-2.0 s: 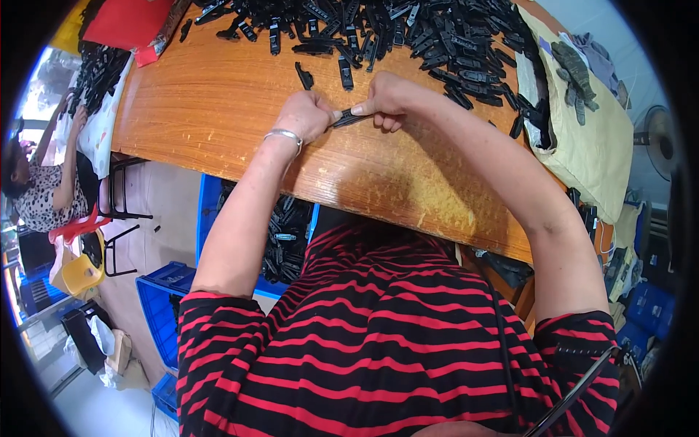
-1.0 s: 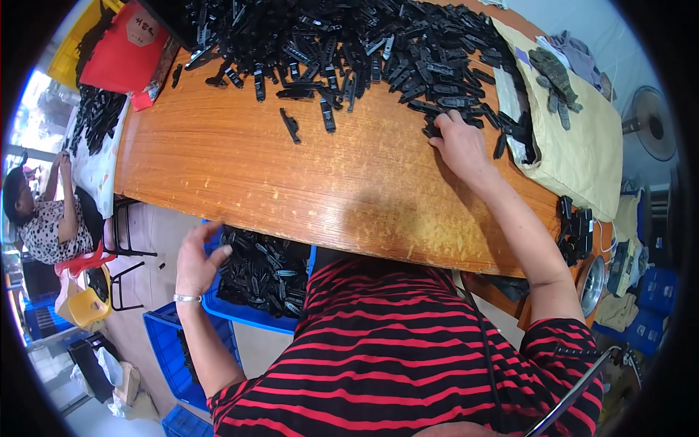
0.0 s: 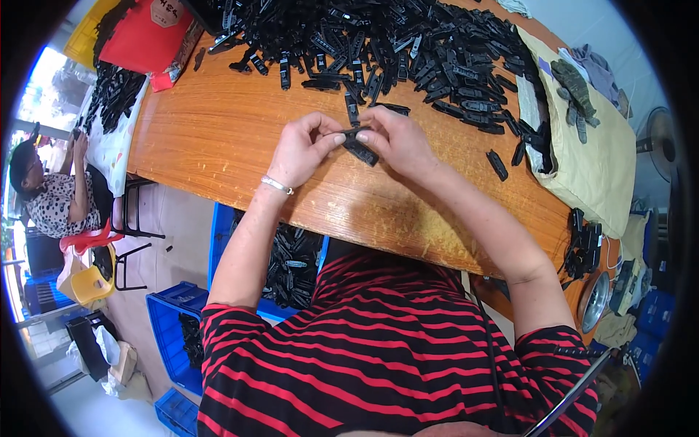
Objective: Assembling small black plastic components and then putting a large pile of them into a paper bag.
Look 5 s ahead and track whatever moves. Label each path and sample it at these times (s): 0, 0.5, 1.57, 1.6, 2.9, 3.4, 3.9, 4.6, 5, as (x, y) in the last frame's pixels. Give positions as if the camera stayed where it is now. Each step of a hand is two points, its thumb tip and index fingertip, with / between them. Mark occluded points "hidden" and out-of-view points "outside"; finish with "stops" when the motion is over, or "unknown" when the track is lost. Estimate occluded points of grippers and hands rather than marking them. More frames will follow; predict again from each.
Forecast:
black plastic slotted strip: (349, 133) (363, 146) (343, 166) (341, 170) hidden hidden hidden hidden hidden
black plastic clip shell: (362, 152) (363, 156) (344, 174) (343, 177) hidden hidden hidden hidden hidden
black plastic slotted strip: (352, 107) (352, 107) (352, 107) (352, 107) (363, 134) (367, 137) (368, 140) (370, 143) (273, 216)
black plastic clip shell: (391, 109) (391, 109) (391, 109) (391, 109) (366, 143) (367, 144) (367, 146) (369, 149) (275, 221)
left hand: (339, 137)/(335, 131) (354, 139)/(348, 137) (343, 169)/(339, 162) (338, 175)/(334, 169) (355, 126)/(355, 123) (357, 128)/(351, 129) (360, 133)/(349, 135) (366, 148)/(364, 141) (273, 222)/(270, 208)
right hand: (362, 133)/(366, 123) (371, 148)/(377, 152) (365, 166)/(370, 162) (361, 171)/(367, 167) (381, 136)/(377, 134) (380, 136)/(384, 140) (380, 139)/(387, 144) (389, 147)/(394, 145) (465, 173)/(473, 159)

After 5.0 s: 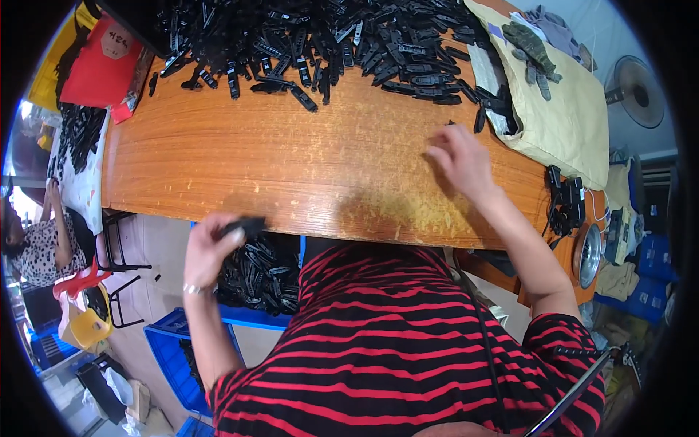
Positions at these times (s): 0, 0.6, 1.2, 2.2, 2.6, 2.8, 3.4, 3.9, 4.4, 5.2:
black plastic slotted strip: (304, 98) (304, 98) (304, 127) (302, 154) (325, 160) (341, 160) (345, 161) (342, 160) (310, 207) hidden
black plastic clip shell: hidden hidden (384, 136) (339, 166) (335, 170) (341, 168) (345, 167) (343, 165) (313, 211) hidden
black plastic clip shell: hidden hidden hidden (349, 125) (349, 125) (349, 125) (349, 125) (349, 125) (349, 125) (329, 157)
left hand: (243, 232)/(239, 218) (272, 134)/(267, 114) (310, 105)/(304, 84) (293, 158)/(295, 147) (321, 152)/(321, 152) (324, 152)/(322, 153) (329, 154)/(323, 156) (330, 155)/(321, 154) (303, 218)/(302, 211) (246, 148)/(247, 137)
right hand: (428, 149)/(434, 134) (471, 112)/(475, 91) (401, 102)/(395, 87) (344, 159)/(349, 155) (341, 152)/(339, 140) (351, 153)/(353, 155) (352, 154)/(361, 156) (352, 157)/(364, 152) (322, 198)/(331, 189) (338, 159)/(334, 148)

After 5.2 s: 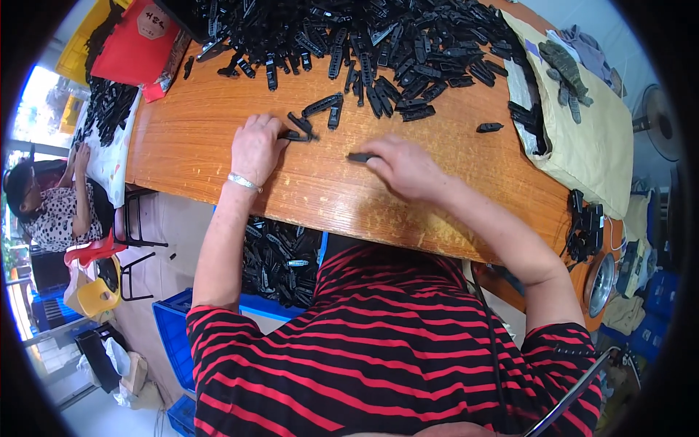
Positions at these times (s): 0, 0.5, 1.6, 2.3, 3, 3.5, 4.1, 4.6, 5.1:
black plastic slotted strip: (291, 135) (337, 152) (359, 165) (353, 164) (365, 171) (361, 178) (342, 192) hidden hidden
black plastic clip shell: (363, 157) (350, 175) (359, 171) (355, 167) (365, 176) (361, 183) (344, 197) hidden hidden
black plastic slotted strip: (301, 125) (307, 122) (307, 122) (307, 122) (307, 122) (307, 122) (307, 122) (307, 122) (317, 115)
black plastic clip shell: (418, 114) (418, 114) (418, 114) (418, 114) (418, 114) (418, 114) (418, 114) (415, 122) (371, 154)
left hand: (280, 139)/(282, 128) (332, 163)/(328, 159) (349, 163)/(340, 166) (353, 166)/(338, 156) (365, 186)/(354, 168) (364, 192)/(354, 174) (334, 206)/(329, 187) (284, 157)/(280, 142) (320, 129)/(311, 121)
right hand: (371, 161)/(368, 149) (357, 158)/(358, 148) (364, 164)/(376, 161) (364, 162)/(379, 155) (374, 179)/(374, 161) (373, 184)/(370, 166) (371, 192)/(369, 176) (423, 129)/(424, 123) (376, 160)/(375, 145)

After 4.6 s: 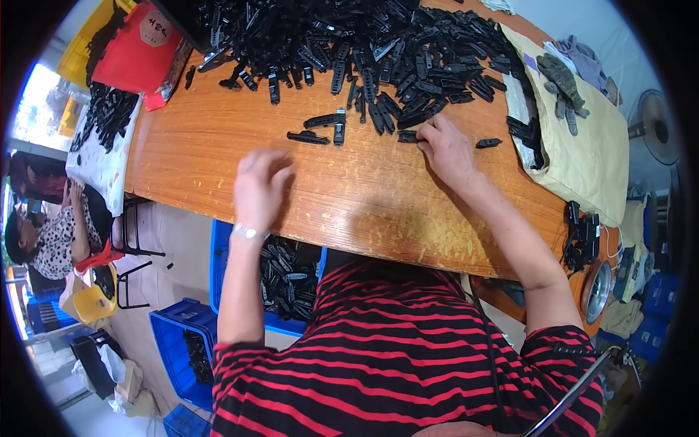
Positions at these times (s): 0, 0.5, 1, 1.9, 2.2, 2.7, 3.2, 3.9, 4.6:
black plastic slotted strip: (308, 138) (316, 131) (373, 159) (370, 167) (374, 168) (366, 184) hidden hidden hidden
black plastic clip shell: (413, 137) (371, 170) (373, 171) (370, 173) (374, 174) (368, 189) hidden hidden hidden
black plastic slotted strip: (340, 130) (340, 130) (340, 130) (340, 130) (340, 130) (340, 130) (340, 130) (343, 126) (377, 166)
black plastic clip shell: hidden hidden hidden hidden hidden (409, 119) (408, 123) (377, 172) (376, 175)
left hand: (283, 172)/(279, 158) (319, 144)/(310, 137) (361, 141)/(353, 140) (363, 161)/(354, 162) (362, 164)/(352, 162) (368, 186)/(362, 175) (237, 226)/(230, 212) (344, 132)/(337, 121) (360, 154)/(359, 151)
right hand: (421, 143)/(421, 137) (375, 175)/(374, 161) (386, 146)/(378, 145) (377, 161)/(391, 165) (379, 166)/(394, 166) (384, 180)/(394, 175) (414, 126)/(413, 117) (377, 182)/(382, 171) (388, 165)/(390, 168)

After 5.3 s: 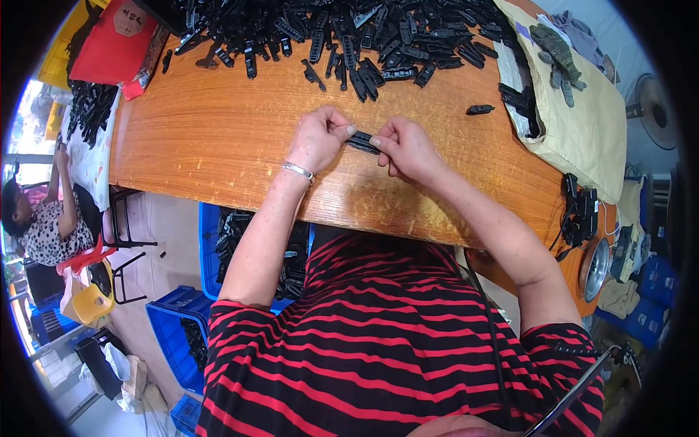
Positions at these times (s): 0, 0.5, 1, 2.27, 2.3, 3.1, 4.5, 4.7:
black plastic slotted strip: (364, 139) (364, 138) (361, 158) hidden hidden hidden hidden hidden
black plastic clip shell: (363, 146) (364, 143) (362, 162) hidden hidden hidden hidden hidden
black plastic slotted strip: (313, 75) (313, 75) (313, 75) (309, 95) (310, 96) (348, 134) (352, 144) (353, 150)
black plastic clip shell: hidden hidden (359, 84) (354, 138) (352, 140) (348, 142) (353, 150) (354, 156)
left hand: (351, 129)/(344, 129) (351, 135)/(341, 130) (350, 170)/(343, 156) (303, 105)/(299, 95) (305, 106)/(300, 95) (335, 127)/(333, 128) (336, 141)/(330, 136) (347, 159)/(340, 149)
right hand: (374, 139)/(382, 142) (373, 140)/(387, 141) (370, 166)/(378, 152) (373, 132)/(374, 128) (371, 134)/(372, 129) (362, 125)/(364, 129) (363, 140)/(373, 138) (370, 153)/(378, 142)

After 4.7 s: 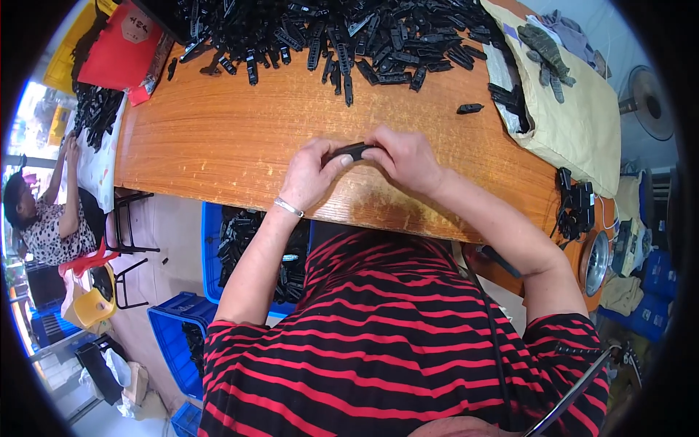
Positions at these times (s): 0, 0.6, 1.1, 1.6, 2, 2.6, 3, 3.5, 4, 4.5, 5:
black plastic slotted strip: (349, 151) (288, 206) hidden hidden hidden hidden hidden hidden hidden hidden hidden
black plastic clip shell: (351, 155) (289, 212) hidden hidden hidden hidden hidden hidden hidden hidden hidden
black plastic slotted strip: (348, 90) (348, 90) (348, 90) (339, 81) (327, 79) (352, 97) (350, 110) (352, 115) (355, 126) hidden hidden
black plastic clip shell: (367, 72) (367, 72) (365, 73) (365, 106) (344, 117) (354, 119) (349, 118) (352, 122) (355, 131) hidden hidden
black plastic clip shell: hidden hidden hidden (358, 91) (362, 90) (362, 90) (362, 90) (362, 90) (362, 90) (362, 94) (338, 115)
left hand: (345, 160)/(338, 151) (283, 218)/(280, 204) (339, 97)/(330, 86) (340, 91)/(333, 82) (320, 92)/(315, 82) (345, 106)/(330, 89) (336, 105)/(330, 105) (338, 112)/(328, 113) (340, 123)/(330, 121) (262, 159)/(258, 153) (317, 78)/(310, 70)
right hand: (367, 153)/(374, 143) (348, 177)/(350, 168) (370, 84)/(372, 71) (372, 111)/(376, 104) (357, 124)/(358, 117) (366, 102)/(362, 104) (360, 109)/(366, 116) (362, 113)/(373, 119) (363, 125)/(372, 129) (373, 95)/(371, 85) (352, 118)/(352, 108)

